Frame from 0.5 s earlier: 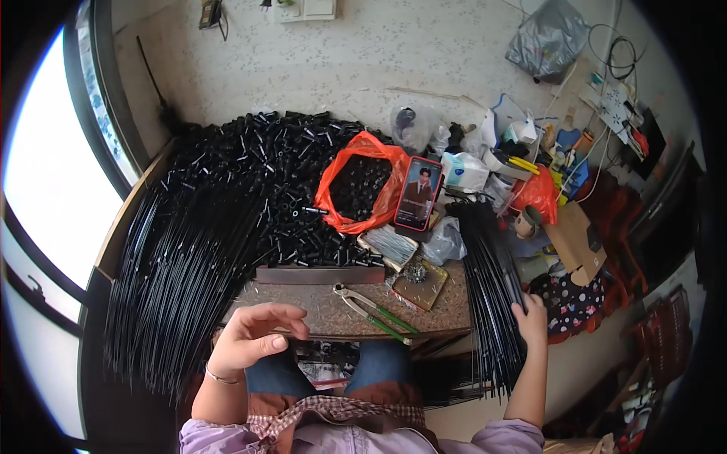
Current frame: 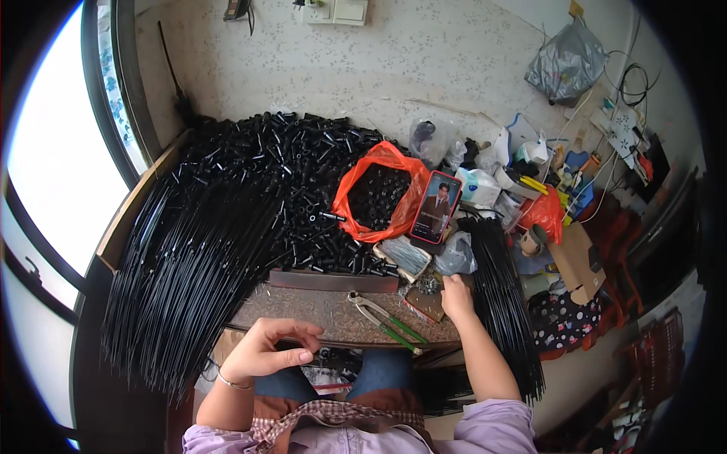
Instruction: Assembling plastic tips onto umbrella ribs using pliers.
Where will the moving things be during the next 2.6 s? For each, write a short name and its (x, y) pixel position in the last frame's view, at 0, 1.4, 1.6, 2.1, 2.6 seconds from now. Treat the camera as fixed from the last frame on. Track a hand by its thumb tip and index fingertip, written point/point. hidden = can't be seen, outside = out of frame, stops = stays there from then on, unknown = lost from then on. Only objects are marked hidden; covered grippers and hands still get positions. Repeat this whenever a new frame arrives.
clump of small metal wire bits: (428, 284) (425, 283) (428, 286) (410, 289) (416, 293)
left hand: (307, 355)/(315, 332) (291, 347)/(292, 329) (290, 348)/(290, 331) (277, 344)/(274, 327) (182, 271)/(168, 262)
right hand: (441, 293)/(445, 281) (421, 296)/(428, 285) (421, 296)/(433, 274) (412, 302)/(417, 277) (383, 326)/(381, 312)

